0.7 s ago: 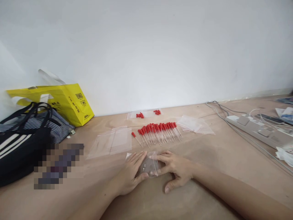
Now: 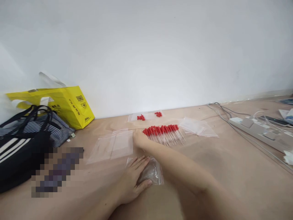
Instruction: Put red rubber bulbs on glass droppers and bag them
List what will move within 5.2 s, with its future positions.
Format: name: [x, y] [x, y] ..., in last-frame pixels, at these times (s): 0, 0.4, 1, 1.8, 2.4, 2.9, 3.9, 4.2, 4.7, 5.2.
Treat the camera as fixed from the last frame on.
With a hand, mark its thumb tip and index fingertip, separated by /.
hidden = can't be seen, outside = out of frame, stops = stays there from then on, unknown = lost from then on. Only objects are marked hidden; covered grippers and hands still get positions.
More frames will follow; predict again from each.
clear zip bag: [150, 171] [150, 169] [163, 166] [160, 168] [161, 170] [160, 168] stops
glass dropper with red bulb: [148, 133] [153, 128] [181, 151] [163, 172] [161, 171] [161, 170] [160, 170] [160, 167] stops
glass dropper with red bulb: hidden hidden hidden hidden [164, 131] [180, 131] [164, 170] [161, 170] stops
glass dropper with red bulb: hidden hidden hidden hidden hidden hidden hidden hidden [162, 131] [177, 134]
left hand: [150, 181]/[151, 159] [151, 180]/[152, 159] [165, 176]/[163, 156] [154, 180]/[156, 166] [154, 181]/[156, 167] [153, 181]/[156, 166] [153, 179]/[153, 160] [153, 179]/[153, 160] [151, 180]/[152, 163] [150, 179]/[153, 165]
right hand: [136, 143]/[135, 136] [151, 132]/[150, 121] [181, 146]/[181, 140] [171, 161]/[166, 163] [161, 125]/[162, 125] [181, 120]/[180, 124] [172, 166]/[172, 160] [169, 160]/[172, 158] [158, 126]/[160, 126] [178, 123]/[178, 124]

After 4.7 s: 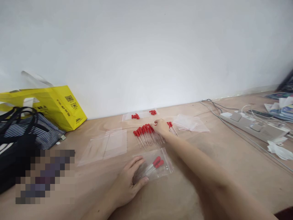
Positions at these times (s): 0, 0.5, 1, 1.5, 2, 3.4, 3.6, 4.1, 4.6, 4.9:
glass dropper with red bulb: [152, 166] [151, 165] [152, 164] [151, 165] [149, 163] [149, 162] stops
glass dropper with red bulb: [154, 169] [154, 168] [155, 167] [153, 167] [151, 166] [151, 165] [151, 164] stops
glass dropper with red bulb: [157, 130] [170, 131] [170, 152] [157, 169] [154, 168] [154, 167] [154, 167] [154, 166] stops
glass dropper with red bulb: hidden hidden hidden hidden hidden [176, 149] [173, 152] [158, 167] [154, 168] [154, 168]
right hand: [152, 125]/[154, 124] [171, 120]/[171, 121] [175, 140]/[177, 143] [167, 166]/[165, 166] [166, 147]/[166, 148] [182, 136]/[183, 138] [179, 141]/[179, 143] [166, 165]/[165, 163] [165, 144]/[165, 146] [159, 122]/[160, 122]

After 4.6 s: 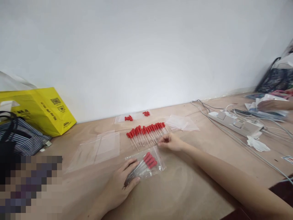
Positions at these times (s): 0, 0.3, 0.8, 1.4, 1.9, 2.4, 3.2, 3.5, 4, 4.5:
clear zip bag: [146, 164] [146, 164] [146, 163] [145, 164] [144, 164] [144, 164] [140, 166] [134, 164] [135, 157] [136, 155]
glass dropper with red bulb: hidden [158, 129] [159, 128] [168, 148] [156, 165] [149, 171] hidden hidden hidden hidden
left hand: [137, 177]/[141, 164] [137, 177]/[140, 164] [137, 177]/[140, 164] [137, 176]/[140, 163] [138, 177]/[141, 164] [138, 177]/[141, 163] [126, 165]/[130, 157] [132, 188]/[133, 181] [121, 178]/[129, 175] [130, 169]/[134, 170]
right hand: [158, 145]/[159, 146] [153, 124]/[153, 124] [159, 116]/[158, 120] [175, 134]/[173, 139] [163, 163]/[163, 160] [157, 168]/[159, 162] [156, 165]/[150, 166] [149, 166]/[145, 165] [148, 164]/[150, 166] [147, 162]/[150, 165]

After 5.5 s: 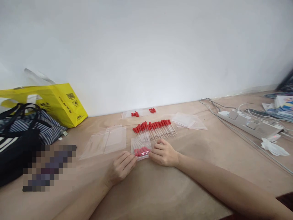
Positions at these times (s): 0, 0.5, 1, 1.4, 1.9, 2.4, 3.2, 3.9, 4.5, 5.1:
clear zip bag: [141, 148] [141, 148] [141, 147] [140, 149] [136, 154] [119, 136] stops
clear zip bag: hidden hidden hidden hidden hidden hidden [188, 121] [142, 168] [143, 164] [143, 162]
left hand: [134, 160]/[138, 161] [134, 160]/[137, 161] [137, 160]/[141, 159] [133, 165]/[134, 162] [132, 154]/[129, 148] [119, 135]/[118, 132] [126, 142]/[127, 142] [145, 190]/[147, 150] [147, 182]/[146, 150] [142, 173]/[141, 149]
right hand: [151, 155]/[152, 156] [148, 154]/[150, 156] [145, 155]/[147, 158] [148, 153]/[151, 157] [147, 163]/[147, 164] [162, 143]/[161, 143] [186, 122]/[184, 123] [155, 159]/[153, 160] [157, 166]/[154, 163] [159, 187]/[149, 177]

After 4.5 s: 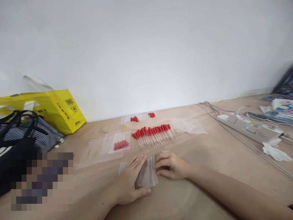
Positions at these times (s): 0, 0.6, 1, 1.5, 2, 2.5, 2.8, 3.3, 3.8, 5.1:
clear zip bag: [143, 173] [144, 171] [143, 169] [143, 169] [146, 166] [151, 166] stops
glass dropper with red bulb: hidden hidden hidden [152, 133] [166, 147] [153, 164] stops
glass dropper with red bulb: hidden hidden hidden hidden hidden hidden hidden hidden [158, 132] [159, 163]
left hand: [148, 193]/[146, 157] [142, 183]/[141, 156] [144, 180]/[144, 157] [143, 180]/[143, 156] [148, 175]/[148, 154] [154, 174]/[152, 153] [152, 174]/[152, 157] [145, 176]/[150, 164] [144, 179]/[148, 164] [144, 180]/[148, 163]
right hand: [158, 175]/[154, 172] [160, 198]/[149, 187] [155, 135]/[156, 138] [148, 126]/[150, 128] [173, 133]/[173, 138] [159, 161]/[159, 157] [161, 162]/[161, 160] [163, 143]/[162, 145] [156, 127]/[156, 128] [164, 161]/[165, 159]

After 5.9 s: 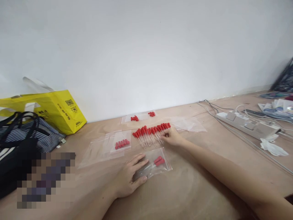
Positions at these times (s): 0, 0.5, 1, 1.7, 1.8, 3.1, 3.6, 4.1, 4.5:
glass dropper with red bulb: [152, 164] [153, 164] [152, 163] [153, 161] [153, 161] [152, 160] [151, 159] stops
glass dropper with red bulb: [154, 166] [154, 166] [155, 165] [155, 164] [155, 164] [154, 163] [152, 162] stops
glass dropper with red bulb: hidden [155, 132] [168, 137] [168, 154] [173, 147] [156, 167] [154, 164] stops
right hand: [160, 138]/[161, 140] [153, 129]/[153, 129] [169, 125]/[168, 124] [174, 142]/[175, 143] [179, 137]/[179, 139] [163, 162]/[164, 163] [164, 160]/[162, 159] [160, 130]/[161, 131] [157, 131]/[157, 127]

